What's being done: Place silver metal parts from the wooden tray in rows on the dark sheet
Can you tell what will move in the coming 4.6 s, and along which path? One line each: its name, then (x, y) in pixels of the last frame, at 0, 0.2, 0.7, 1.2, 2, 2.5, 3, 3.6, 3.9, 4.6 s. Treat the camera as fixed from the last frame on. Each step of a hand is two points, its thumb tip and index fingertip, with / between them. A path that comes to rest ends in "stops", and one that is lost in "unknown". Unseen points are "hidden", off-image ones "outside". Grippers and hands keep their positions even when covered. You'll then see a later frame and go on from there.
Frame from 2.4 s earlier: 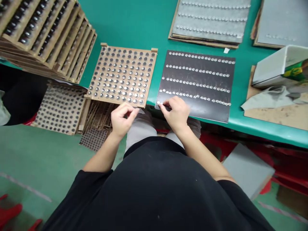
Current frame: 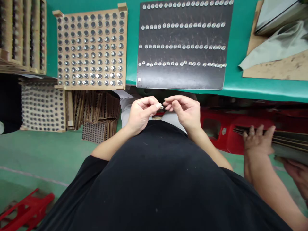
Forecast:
small silver metal part: (162, 107) (164, 108) (160, 104) (161, 102) (55, 71) hidden hidden hidden hidden hidden
small silver metal part: (140, 80) (140, 80) (140, 80) (140, 80) (140, 80) (138, 82) (139, 80) (162, 102) (161, 103) (162, 106)
left hand: (166, 105)/(158, 111) (168, 107)/(160, 113) (164, 103)/(156, 109) (166, 100)/(158, 105) (58, 70)/(52, 74) (118, 99)/(119, 103) (145, 103)/(143, 109) (165, 99)/(158, 108) (166, 101)/(160, 108) (166, 104)/(160, 111)
right hand: (169, 102)/(165, 104) (163, 105)/(166, 109) (161, 101)/(159, 109) (157, 102)/(158, 105) (156, 105)/(163, 120) (140, 82)/(142, 86) (141, 81)/(141, 84) (161, 103)/(159, 104) (162, 104)/(159, 105) (171, 94)/(168, 106)

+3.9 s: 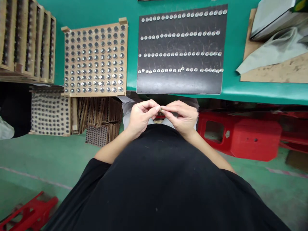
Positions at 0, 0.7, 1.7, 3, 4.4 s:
small silver metal part: (160, 108) (161, 112) (160, 112) (149, 113) hidden
left hand: (164, 107)/(159, 113) (165, 110)/(159, 116) (163, 111)/(159, 116) (151, 111)/(145, 115) (150, 106)/(150, 109)
right hand: (161, 109)/(159, 110) (169, 101)/(167, 111) (159, 115)/(164, 118) (166, 110)/(166, 121) (218, 70)/(219, 69)

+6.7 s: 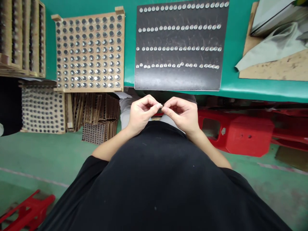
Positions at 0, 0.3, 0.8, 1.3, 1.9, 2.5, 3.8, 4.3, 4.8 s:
small silver metal part: (161, 107) (160, 107) (159, 108) (155, 110) (142, 108) (60, 55) hidden hidden hidden
small silver metal part: (218, 67) (218, 67) (218, 67) (218, 67) (218, 67) (218, 67) (168, 99) (163, 99) (162, 103)
left hand: (164, 105)/(159, 110) (164, 106)/(158, 110) (165, 106)/(156, 112) (163, 107)/(156, 112) (154, 107)/(147, 109) (65, 57)/(60, 57) (172, 96)/(164, 105) (165, 96)/(159, 105) (166, 101)/(159, 108)
right hand: (159, 110)/(163, 114) (159, 109)/(164, 114) (162, 109)/(163, 108) (163, 103)/(167, 111) (167, 102)/(164, 107) (167, 107)/(172, 121) (169, 101)/(167, 102) (166, 103)/(163, 101) (169, 97)/(169, 108)

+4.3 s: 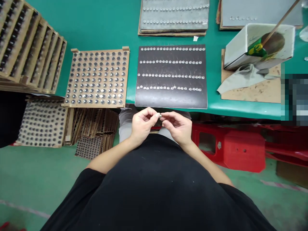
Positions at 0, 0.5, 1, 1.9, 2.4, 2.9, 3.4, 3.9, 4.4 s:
small silver metal part: (160, 116) (160, 119) (160, 121) (160, 120) (159, 122) (117, 68) hidden hidden hidden
small silver metal part: (200, 90) (200, 90) (200, 90) (200, 90) (200, 90) (200, 90) (197, 98) (184, 105) (167, 118)
left hand: (162, 113)/(157, 121) (163, 117)/(157, 123) (164, 118)/(157, 124) (164, 119)/(157, 125) (161, 119)/(154, 124) (116, 61)/(116, 66) (134, 76)/(132, 80) (165, 119)/(161, 120) (171, 117)/(163, 123)
right hand: (162, 119)/(160, 117) (165, 114)/(166, 123) (160, 122)/(163, 127) (161, 118)/(164, 123) (166, 118)/(164, 122) (169, 120)/(170, 134) (197, 97)/(197, 100) (189, 101)/(187, 101) (167, 119)/(164, 118)

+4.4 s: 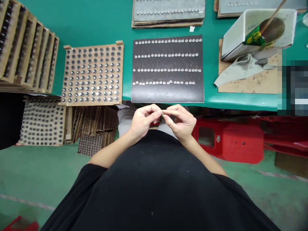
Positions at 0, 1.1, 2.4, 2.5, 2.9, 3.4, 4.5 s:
small silver metal part: (162, 113) (164, 118) (161, 121) (161, 120) (124, 82) (115, 55) hidden
small silver metal part: (193, 83) (193, 83) (193, 83) (193, 83) (193, 83) (193, 83) (165, 112)
left hand: (166, 112)/(159, 119) (166, 116)/(160, 121) (165, 118)/(157, 122) (166, 119)/(158, 123) (127, 83)/(123, 86) (116, 55)/(112, 58) (169, 110)/(162, 117)
right hand: (163, 115)/(160, 113) (169, 114)/(169, 118) (166, 117)/(167, 126) (164, 120)/(165, 127) (172, 114)/(166, 122) (180, 112)/(177, 122) (166, 113)/(164, 113)

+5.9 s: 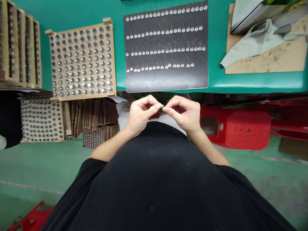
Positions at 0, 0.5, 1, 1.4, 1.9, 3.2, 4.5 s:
small silver metal part: (162, 107) (161, 108) (162, 110) (147, 101) (97, 43) hidden hidden
small silver metal part: (193, 65) (193, 65) (193, 65) (193, 65) (193, 65) (159, 103) (160, 108)
left hand: (165, 105)/(159, 111) (165, 106)/(156, 112) (167, 109)/(157, 114) (149, 98)/(143, 101) (95, 44)/(93, 47) (161, 100)/(156, 108) (163, 105)/(158, 110)
right hand: (160, 109)/(164, 113) (166, 108)/(163, 109) (165, 103)/(168, 112) (173, 98)/(172, 114) (168, 107)/(164, 104) (160, 104)/(156, 106) (158, 110)/(162, 115)

